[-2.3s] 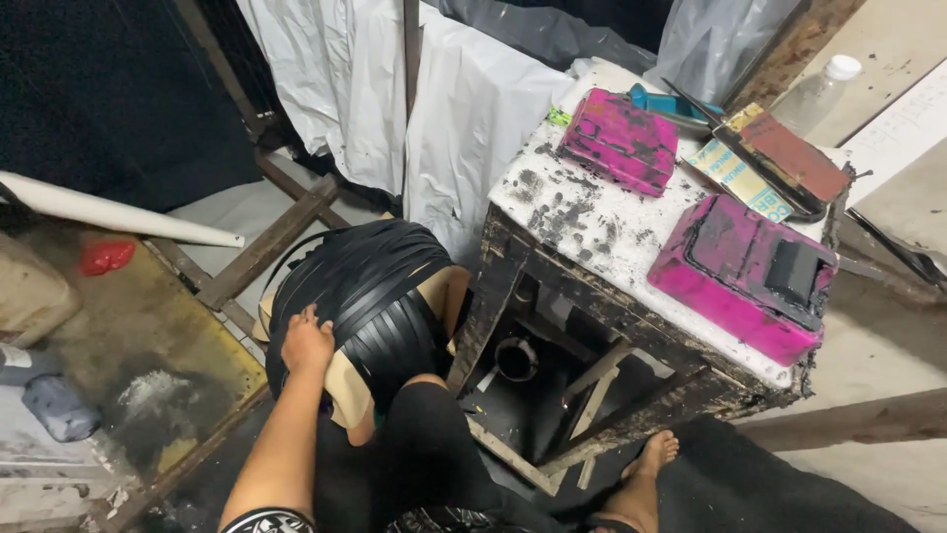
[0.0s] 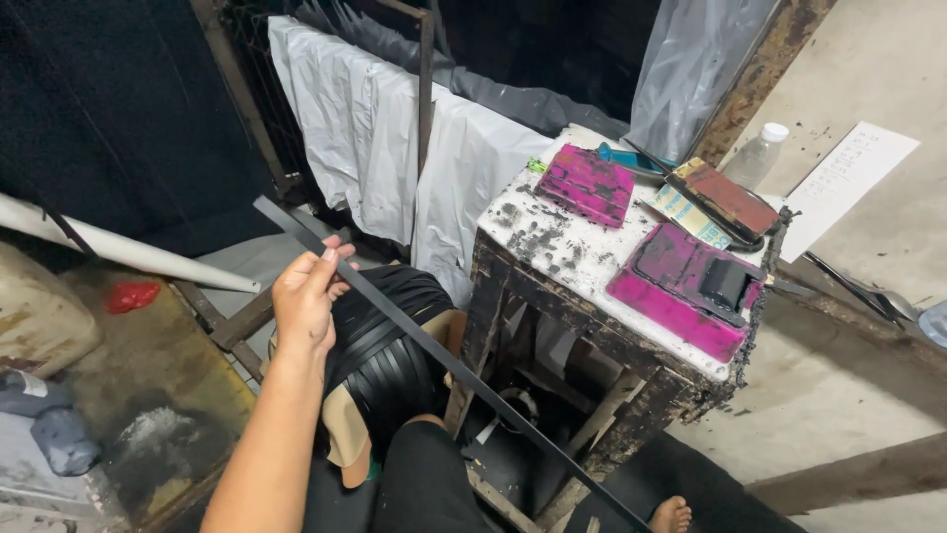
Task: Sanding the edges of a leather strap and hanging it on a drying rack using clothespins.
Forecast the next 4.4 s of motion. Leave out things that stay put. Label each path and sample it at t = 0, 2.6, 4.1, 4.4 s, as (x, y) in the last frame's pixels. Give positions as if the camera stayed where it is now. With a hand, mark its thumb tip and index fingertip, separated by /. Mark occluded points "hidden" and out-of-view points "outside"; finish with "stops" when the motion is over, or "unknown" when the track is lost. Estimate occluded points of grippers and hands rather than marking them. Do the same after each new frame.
black leather strap: (459, 370) outside (658, 496) (663, 494)
left hand: (334, 253)/(336, 240) (468, 455)/(486, 432) (665, 482)/(671, 460) (672, 470)/(678, 456)

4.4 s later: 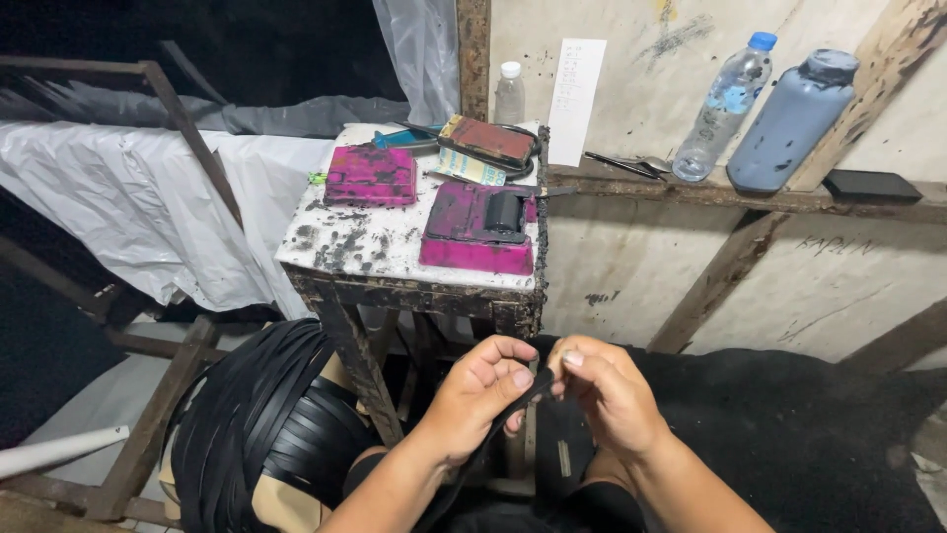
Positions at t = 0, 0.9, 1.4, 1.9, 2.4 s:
black leather strap: (530, 394) (547, 355) (522, 347) (521, 396) (394, 355)
left hand: (526, 372)/(532, 358) (530, 382)/(544, 351) (464, 392)/(475, 361) (491, 436)/(505, 417) (396, 297)/(390, 269)
right hand: (563, 362)/(554, 383) (576, 350)/(594, 347) (635, 305)/(653, 308) (572, 368)/(586, 333) (386, 516)/(361, 497)

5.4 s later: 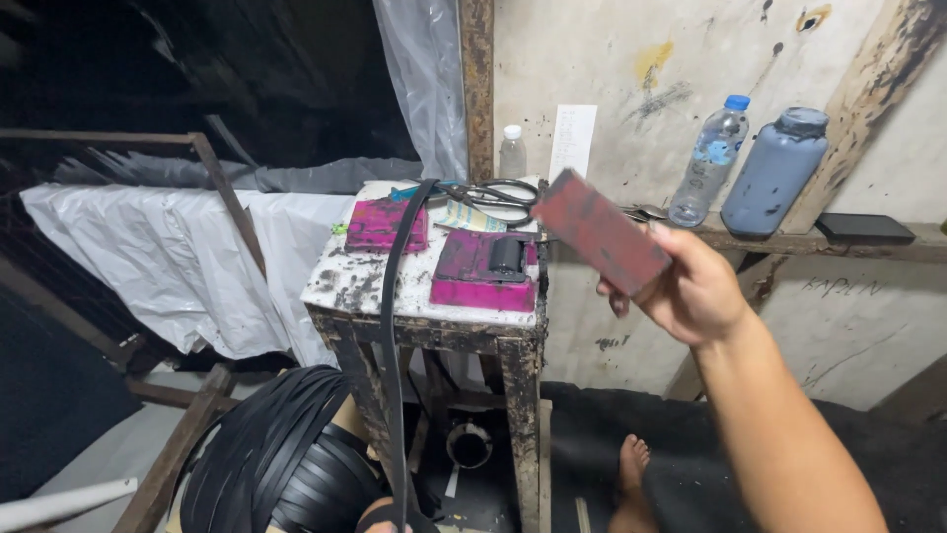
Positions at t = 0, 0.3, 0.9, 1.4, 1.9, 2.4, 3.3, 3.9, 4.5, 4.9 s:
black leather strap: hidden (389, 329) (393, 305) (393, 317) (393, 335) (401, 326) (398, 321) (400, 325) (400, 341) (407, 339)
reddish-brown sanding block: (599, 234) (575, 342) (420, 420) (401, 413) outside (403, 482) outside outside (415, 432) (392, 531)
right hand: (655, 227)/(598, 245) (629, 344)/(577, 361) (443, 467)/(438, 413) (426, 464)/(421, 416) outside/(411, 513) (430, 517)/(420, 473) (430, 523)/(416, 491) outside/(418, 501) (436, 480)/(434, 430) (435, 515)/(423, 477)

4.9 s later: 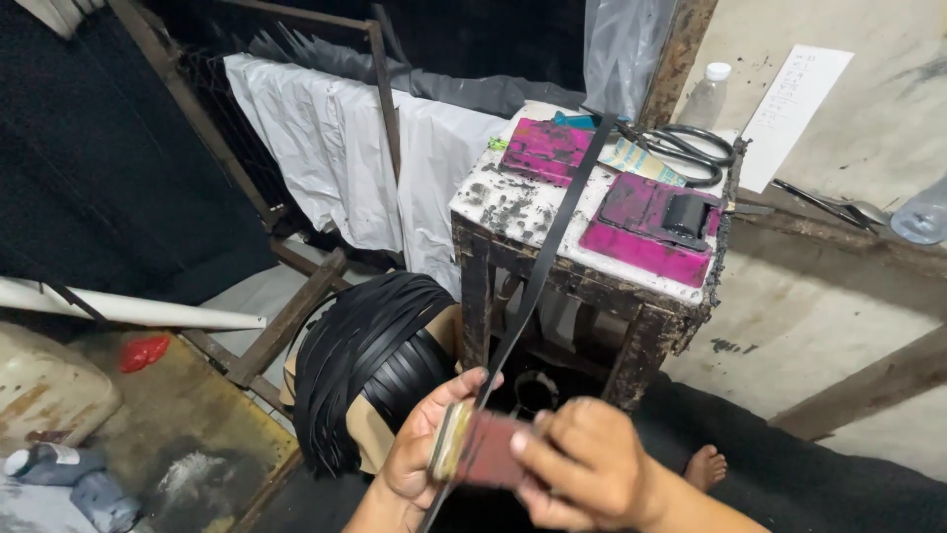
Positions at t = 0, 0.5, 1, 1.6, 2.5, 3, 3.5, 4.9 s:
black leather strap: (539, 275) (534, 279) (533, 295) (529, 284) (533, 286) (516, 304) (524, 292) (524, 304)
reddish-brown sanding block: (485, 449) (530, 355) (523, 382) (537, 353) (546, 342) (478, 479) (536, 356) (514, 418)
left hand: (462, 440)/(486, 377) (452, 456)/(480, 383) (462, 437)/(489, 402) (442, 469)/(477, 391) (458, 447)/(484, 386) (456, 445)/(473, 387) (461, 433)/(481, 375) (460, 450)/(488, 380)
right hand: (533, 454)/(534, 415) (541, 417)/(546, 375) (543, 430)/(555, 383) (550, 414)/(555, 372) (555, 411)/(561, 366) (524, 479)/(518, 436) (548, 410)/(555, 370) (543, 447)/(540, 407)

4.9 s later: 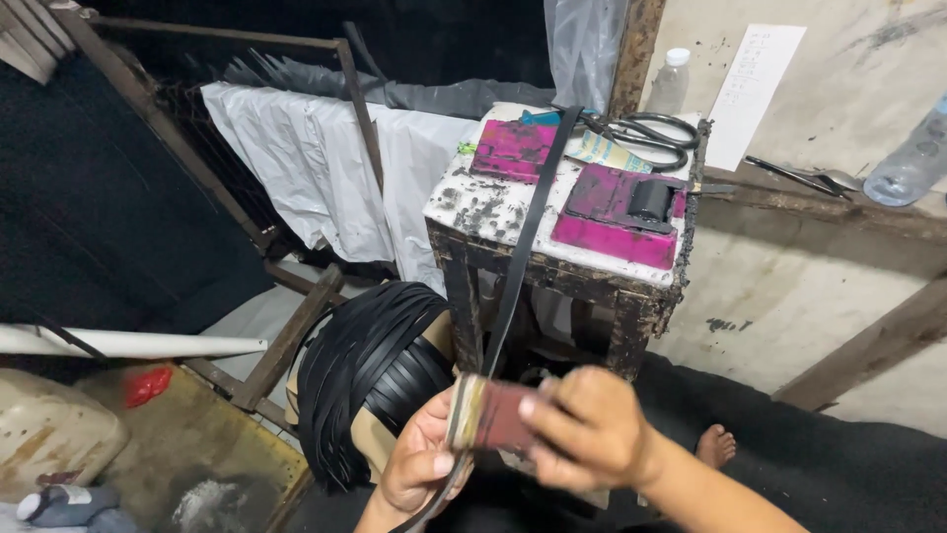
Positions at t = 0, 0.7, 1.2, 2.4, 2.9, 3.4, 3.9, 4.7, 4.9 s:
black leather strap: (507, 303) (505, 309) (504, 309) (507, 302) (514, 282) (516, 303) stops
reddish-brown sanding block: (503, 417) (498, 421) (510, 398) (491, 452) (531, 349) (518, 382) (518, 384) (521, 376) (488, 460)
left hand: (456, 454)/(479, 382) (469, 423)/(475, 390) (456, 459)/(473, 395) (464, 433)/(477, 374) (451, 453)/(475, 392) (459, 441)/(482, 371) (457, 451)/(478, 379) (473, 439)/(487, 380) (468, 438)/(488, 376)
right hand: (535, 443)/(527, 404) (531, 454)/(528, 406) (536, 429)/(533, 392) (531, 466)/(521, 425) (539, 398)/(548, 353) (539, 426)/(540, 382) (545, 420)/(541, 380) (545, 424)/(543, 382) (530, 461)/(521, 422)

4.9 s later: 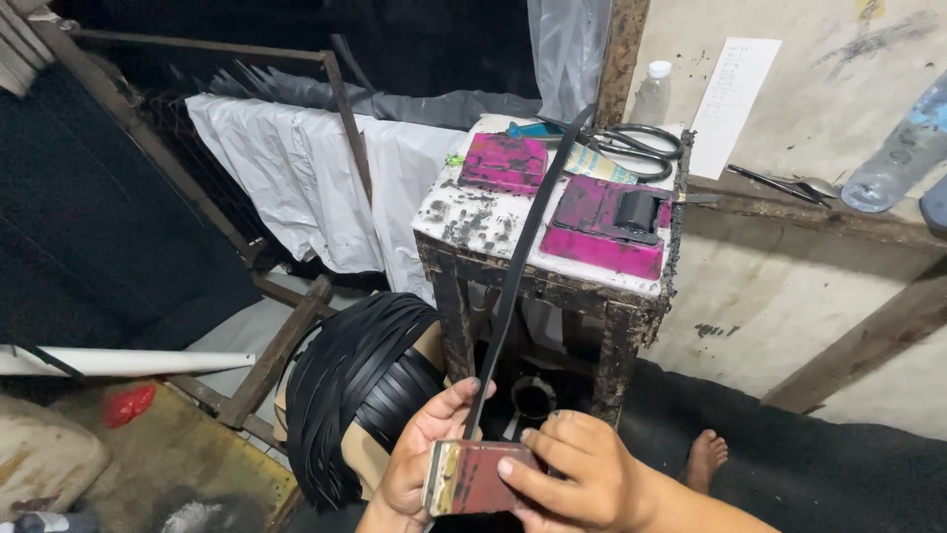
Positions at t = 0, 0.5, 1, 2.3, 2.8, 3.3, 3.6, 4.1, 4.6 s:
black leather strap: (503, 314) (510, 293) (504, 302) (510, 298) (504, 300) (508, 290) (500, 303) (496, 320) (512, 296)
reddish-brown sanding block: (481, 478) (529, 356) (524, 370) (484, 470) (494, 453) (527, 346) (520, 359) (503, 416) (525, 356)
left hand: (460, 455)/(480, 391) (447, 473)/(477, 404) (461, 452)/(485, 386) (460, 440)/(476, 379) (464, 426)/(473, 383) (450, 467)/(476, 391) (448, 465)/(474, 392) (461, 443)/(477, 386) (466, 437)/(479, 400)
right hand: (523, 478)/(514, 439) (542, 414)/(541, 373) (539, 431)/(542, 386) (524, 475)/(514, 437) (531, 466)/(521, 425) (547, 408)/(542, 365) (541, 415)/(534, 373) (536, 445)/(527, 407) (548, 394)/(548, 351)

